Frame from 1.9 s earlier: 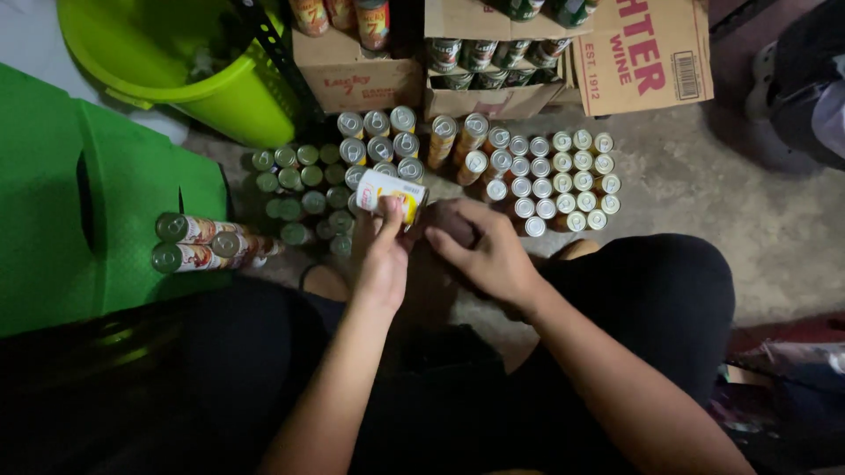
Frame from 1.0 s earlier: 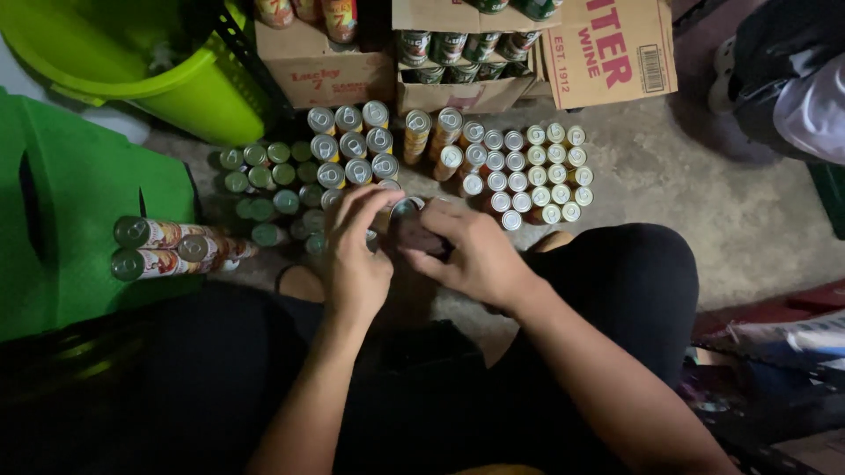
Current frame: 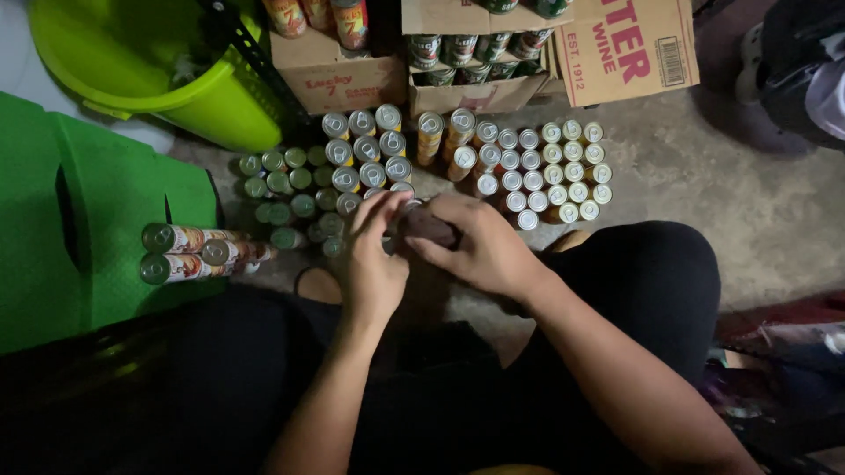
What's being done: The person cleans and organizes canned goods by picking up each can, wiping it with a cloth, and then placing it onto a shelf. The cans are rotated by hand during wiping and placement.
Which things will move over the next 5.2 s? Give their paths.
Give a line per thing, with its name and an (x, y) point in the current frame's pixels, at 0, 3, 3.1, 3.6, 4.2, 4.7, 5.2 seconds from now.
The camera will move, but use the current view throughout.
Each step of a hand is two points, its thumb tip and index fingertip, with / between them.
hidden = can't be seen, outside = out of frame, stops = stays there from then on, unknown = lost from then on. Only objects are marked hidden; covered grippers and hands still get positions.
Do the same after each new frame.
white and yellow Century tuna can: (400, 219) outside outside outside outside hidden hidden
dark brown cloth: (428, 228) hidden hidden hidden hidden hidden (406, 218)
left hand: (401, 241)/(402, 193) outside outside outside outside (344, 163)/(335, 141) (353, 234)/(306, 221)

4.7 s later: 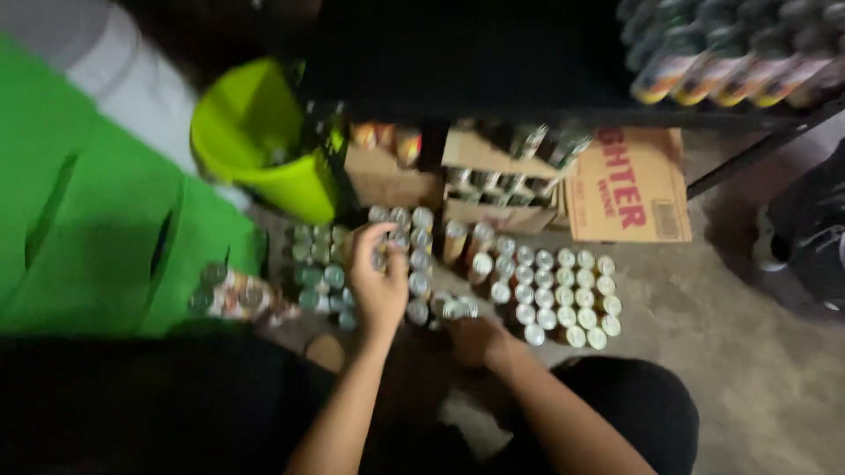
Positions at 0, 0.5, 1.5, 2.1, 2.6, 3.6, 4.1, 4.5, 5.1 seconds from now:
white and yellow Century tuna can: hidden hidden hidden (287, 352) (426, 292) (427, 327) (412, 301) (413, 309) (430, 326)
dark brown cloth: hidden (435, 307) (404, 330) (390, 320) (426, 284) (433, 308) (399, 337) (409, 333) (432, 310)
left hand: (398, 248)/(395, 231) (386, 313)/(350, 293) (333, 313)/(304, 315) (287, 332)/(278, 345) (406, 268)/(435, 263) (403, 284)/(443, 286) (394, 279)/(432, 290) (401, 286)/(438, 293) (420, 300)/(445, 300)
right hand: (451, 344)/(449, 319) (431, 303)/(430, 304) (408, 286)/(398, 312) (398, 274)/(378, 290) (420, 265)/(436, 259) (415, 305)/(438, 296) (388, 342)/(402, 331) (394, 337)/(408, 324) (413, 315)/(443, 307)

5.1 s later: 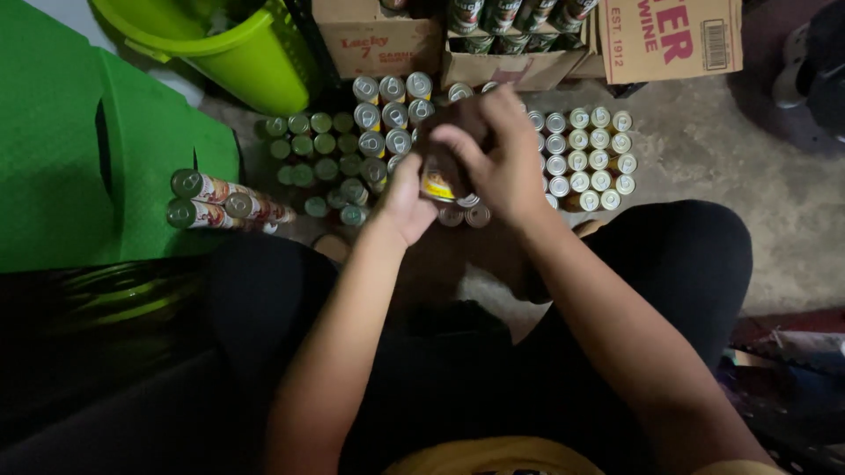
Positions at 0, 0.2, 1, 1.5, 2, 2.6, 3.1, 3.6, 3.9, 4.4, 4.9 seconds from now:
white and yellow Century tuna can: (440, 177) (438, 173) (431, 158) (426, 148) (418, 138) (410, 149) (409, 139) (408, 145) (408, 136) (417, 139) (416, 139)
dark brown cloth: (456, 136) (433, 168) (450, 165) (485, 153) (455, 160) (435, 168) (434, 181) (466, 145) (451, 166) (444, 177) (444, 167)
left hand: (425, 147)/(455, 144) (423, 143)/(449, 154) (424, 137)/(461, 139) (406, 129)/(431, 131) (412, 133)/(429, 133) (406, 146)/(428, 144) (403, 142)/(420, 138) (411, 142)/(422, 133) (405, 131)/(411, 131) (412, 138)/(426, 138) (411, 138)/(426, 140)
right hand: (433, 145)/(468, 131) (420, 180)/(449, 160) (435, 185)/(459, 159) (497, 120)/(490, 111) (452, 165)/(470, 155) (428, 183)/(439, 163) (426, 186)/(439, 165) (454, 149)/(474, 136) (442, 186)/(452, 160) stops

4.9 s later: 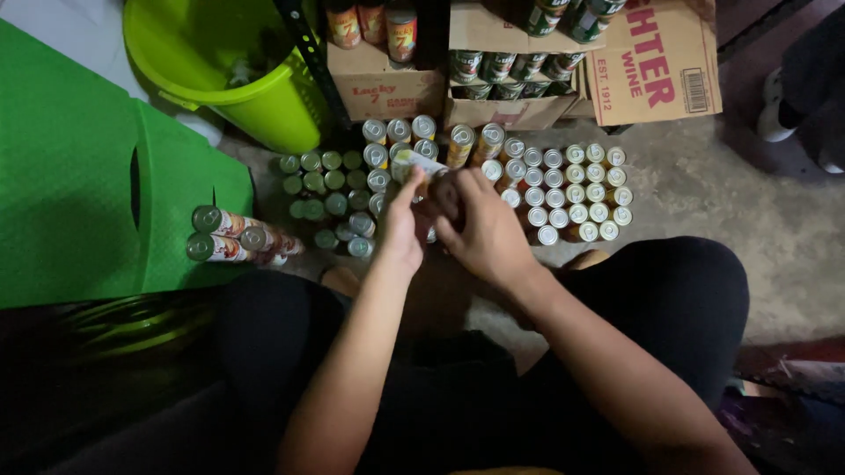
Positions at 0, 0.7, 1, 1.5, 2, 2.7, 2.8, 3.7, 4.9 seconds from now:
white and yellow Century tuna can: (420, 172) (436, 188) (444, 188) (449, 198) (378, 172) (428, 173) (441, 167) outside outside
dark brown cloth: (446, 198) (475, 189) (472, 196) (490, 196) (480, 185) hidden hidden hidden hidden
left hand: (416, 171)/(430, 173) (453, 212)/(461, 161) (446, 212)/(463, 163) (437, 217)/(465, 173) (390, 183)/(378, 146) (441, 174)/(422, 138) (443, 165)/(434, 138) outside outside
right hand: (443, 221)/(457, 197) (467, 206)/(485, 184) (464, 219)/(483, 198) (482, 215)/(489, 194) (472, 209)/(474, 167) (464, 169)/(449, 143) (463, 177)/(458, 141) outside outside

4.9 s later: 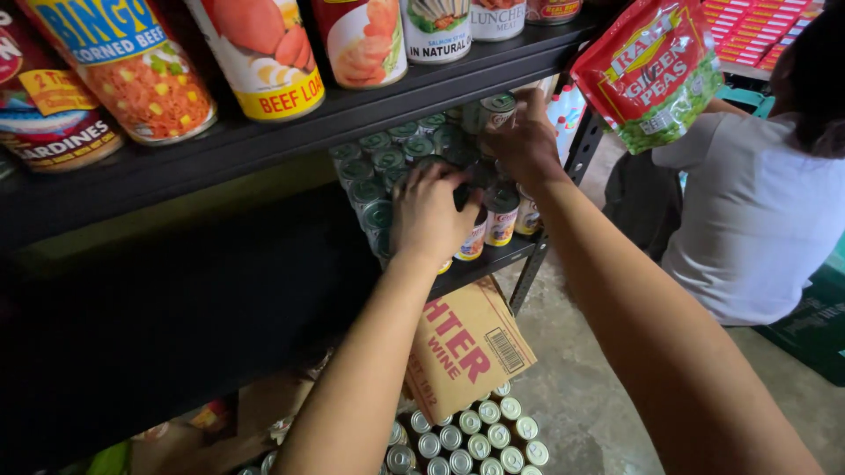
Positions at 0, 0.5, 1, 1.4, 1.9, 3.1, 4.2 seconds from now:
white and yellow Century tuna can: (498, 123) (476, 123) hidden hidden hidden hidden hidden
left hand: (479, 194)/(472, 175) (411, 205)/(404, 194) outside outside outside outside outside
right hand: (485, 127)/(515, 99) (482, 145)/(518, 92) outside outside outside outside outside

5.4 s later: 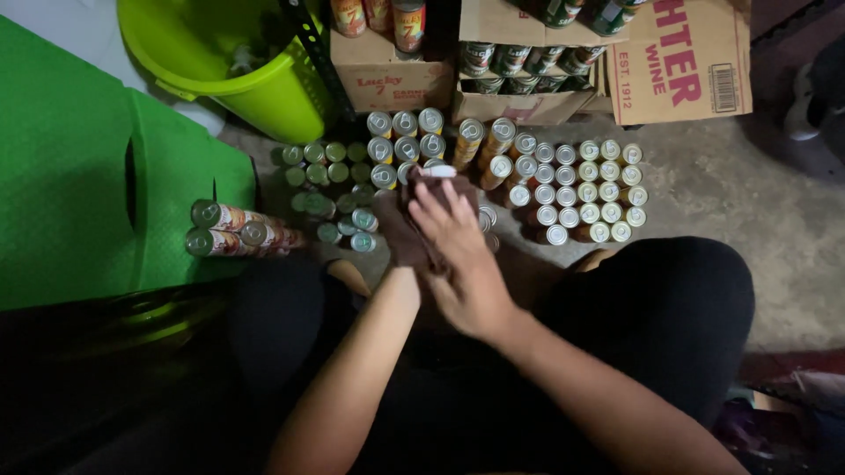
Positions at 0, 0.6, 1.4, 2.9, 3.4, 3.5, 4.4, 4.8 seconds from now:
white and yellow Century tuna can: (437, 189) (442, 212) (441, 188) (441, 203) (436, 206) (435, 207) (421, 197) (450, 211)
dark brown cloth: (416, 222) (448, 179) (443, 216) (472, 196) (466, 199) (466, 201) (485, 209) (502, 199)
left hand: (419, 183)/(450, 173) (409, 180)/(443, 170) (427, 206)/(453, 192) (413, 176)/(453, 171) (423, 181)/(450, 175) (423, 182)/(450, 176) (396, 178)/(422, 172) (432, 189)/(465, 185)
right hand: (438, 260)/(424, 210) (461, 229)/(456, 167) (462, 256)/(448, 193) (467, 214)/(470, 194) (467, 215)/(466, 201) (467, 215)/(465, 203) (496, 203)/(492, 190) (493, 197)/(487, 182)

